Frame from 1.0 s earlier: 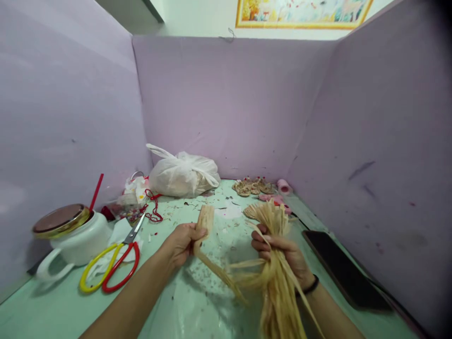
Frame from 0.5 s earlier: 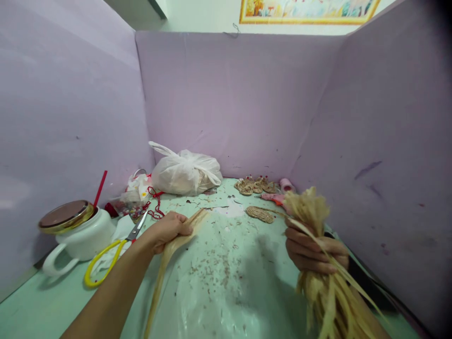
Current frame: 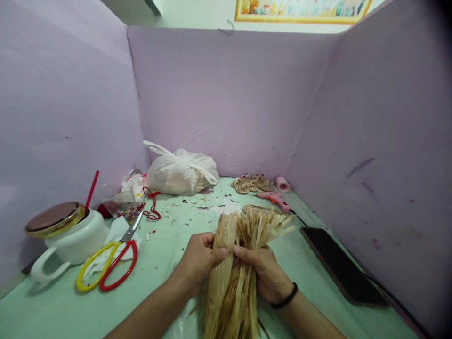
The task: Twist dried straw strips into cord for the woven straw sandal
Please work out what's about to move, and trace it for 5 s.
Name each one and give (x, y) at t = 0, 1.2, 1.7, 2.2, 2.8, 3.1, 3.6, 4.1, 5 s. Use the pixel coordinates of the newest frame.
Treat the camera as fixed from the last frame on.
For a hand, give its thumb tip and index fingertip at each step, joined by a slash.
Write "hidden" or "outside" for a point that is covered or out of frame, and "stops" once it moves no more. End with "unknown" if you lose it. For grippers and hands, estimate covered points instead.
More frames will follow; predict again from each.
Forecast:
bundle of dried straw strips: (245, 278) (254, 275) (312, 268) (273, 269) (244, 280) (246, 280) (242, 282) (243, 283) (261, 274)
single dried straw strip: (220, 268) (220, 264) (188, 244) (174, 262) (222, 275) (224, 273) (221, 275) (222, 274) (216, 261)
left hand: (233, 255)/(230, 247) (219, 240)/(214, 241) (190, 219)/(187, 217) (201, 228)/(198, 228) (237, 267)/(232, 256) (233, 258)/(221, 264) (229, 261)/(226, 267) (232, 256)/(229, 260) (214, 236)/(210, 237)
right hand: (235, 249)/(231, 243) (246, 240)/(246, 238) (308, 236)/(296, 219) (264, 241)/(251, 225) (229, 256)/(228, 248) (228, 259)/(230, 250) (227, 264)/(228, 258) (230, 256)/(229, 258) (251, 247)/(250, 239)

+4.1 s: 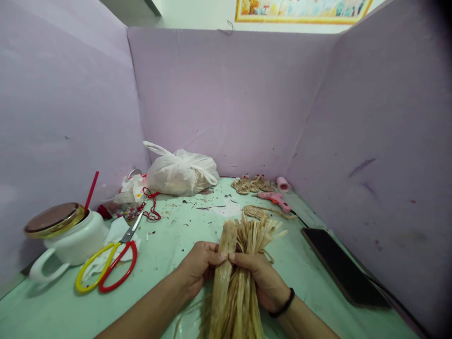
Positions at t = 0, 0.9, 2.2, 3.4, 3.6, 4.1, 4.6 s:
bundle of dried straw strips: (243, 284) (261, 276) (244, 285) (254, 276) (270, 267) (283, 267) (241, 284)
single dried straw strip: (222, 275) (216, 262) (225, 276) (212, 251) (191, 239) (169, 246) (226, 264)
left hand: (232, 257)/(229, 261) (214, 237)/(210, 238) (229, 265)/(223, 262) (213, 235)/(206, 238) (198, 225)/(191, 227) (186, 226)/(183, 226) (234, 265)/(222, 261)
right hand: (230, 258)/(229, 259) (252, 248)/(251, 240) (227, 260)/(230, 260) (245, 245)/(245, 242) (258, 235)/(258, 233) (273, 233)/(266, 229) (231, 256)/(237, 261)

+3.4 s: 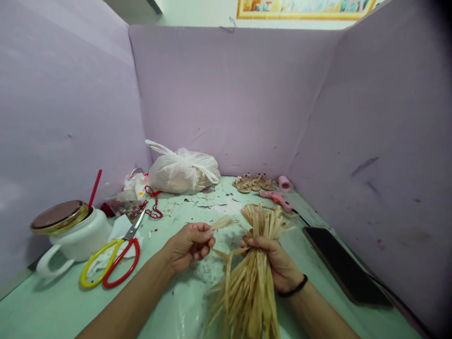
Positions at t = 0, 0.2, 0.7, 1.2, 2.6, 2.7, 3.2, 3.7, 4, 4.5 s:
bundle of dried straw strips: (256, 273) (272, 265) (285, 265) (243, 281) (242, 283) (242, 283) (245, 279) (253, 277) (254, 275) (230, 278)
single dried straw strip: (214, 249) (193, 237) (172, 243) (228, 261) (229, 259) (229, 259) (225, 258) (168, 240) (148, 197) hidden
left hand: (215, 233)/(209, 236) (200, 223)/(193, 225) (188, 224)/(186, 224) (236, 262)/(224, 259) (228, 257)/(226, 262) (227, 257)/(227, 263) (232, 250)/(223, 253) (163, 200)/(164, 198) (160, 202)/(159, 203) (236, 269)/(242, 253)
right hand: (247, 243)/(246, 240) (260, 233)/(260, 231) (275, 231)/(268, 227) (233, 254)/(239, 259) (231, 255)/(239, 264) (232, 255)/(238, 264) (236, 250)/(235, 251) (242, 242)/(244, 245) (242, 241)/(244, 243) (235, 237)/(219, 236)

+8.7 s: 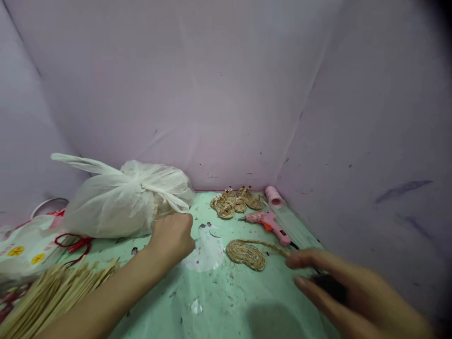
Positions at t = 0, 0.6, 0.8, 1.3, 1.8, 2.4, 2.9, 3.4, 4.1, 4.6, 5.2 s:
woven straw sandal sole with cord: (246, 254) (240, 254) (242, 253) (165, 228) (168, 253) (168, 253) (166, 253) (162, 288) outside outside outside
left hand: (182, 236)/(184, 233) (186, 238)/(194, 234) (193, 241)/(199, 234) (173, 222)/(172, 221) (177, 232)/(181, 231) (181, 229)/(181, 234) (181, 228)/(180, 233) (178, 249)/(178, 252) outside outside outside
right hand: (294, 278)/(288, 265) (248, 263)/(245, 247) (241, 251)/(244, 242) (183, 237)/(186, 230) (194, 237)/(189, 236) (201, 233)/(200, 229) (204, 237)/(202, 233) (209, 258)/(203, 247) outside/(235, 325) outside outside/(224, 325)

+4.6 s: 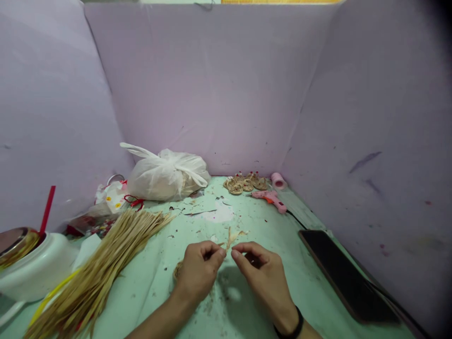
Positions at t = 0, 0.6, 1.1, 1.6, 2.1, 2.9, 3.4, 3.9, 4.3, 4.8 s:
woven straw sandal sole with cord: (180, 273) (181, 269) (177, 269) (176, 268) (177, 269) (177, 269) (176, 268) (183, 269) (188, 270) (194, 270)
left hand: (225, 251)/(222, 264) (221, 263)/(222, 270) (225, 254)/(226, 260) (220, 255)/(221, 257) (222, 261)/(221, 262) (222, 255)/(221, 257) (223, 255)/(222, 260) (209, 265)/(216, 271) (210, 272)/(214, 274) (206, 244)/(209, 248)
right hand: (231, 252)/(231, 254) (232, 246)/(232, 238) (233, 250)/(234, 253) (228, 256)/(229, 263) (227, 255)/(229, 266) (228, 249)/(235, 251) (226, 253)/(228, 264) (224, 258)/(227, 271) (224, 262)/(225, 274) (228, 256)/(227, 266)

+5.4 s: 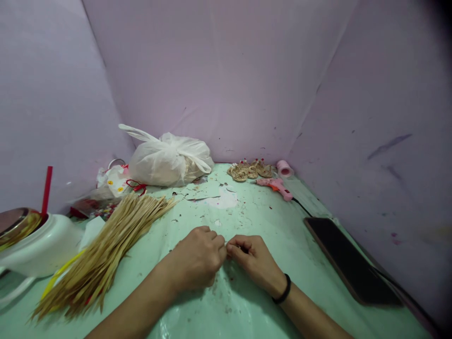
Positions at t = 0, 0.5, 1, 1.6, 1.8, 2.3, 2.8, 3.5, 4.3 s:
woven straw sandal sole with cord: (187, 252) (177, 251) (178, 250) (178, 251) (178, 251) (178, 251) (199, 263) (176, 251) (198, 265)
left hand: (217, 259)/(217, 260) (215, 242)/(219, 249) (218, 250)/(219, 255) (218, 247)/(223, 247) (218, 250)/(218, 253) (218, 253)/(223, 260) (215, 235)/(220, 235) (217, 252)/(219, 256) (214, 240)/(218, 242)
right hand: (230, 248)/(228, 259) (230, 246)/(227, 255) (231, 253)/(226, 251) (224, 249)/(230, 247) (224, 251)/(228, 245) (231, 253)/(235, 250) (223, 246)/(231, 246) (227, 254)/(234, 252) (224, 246)/(221, 242)

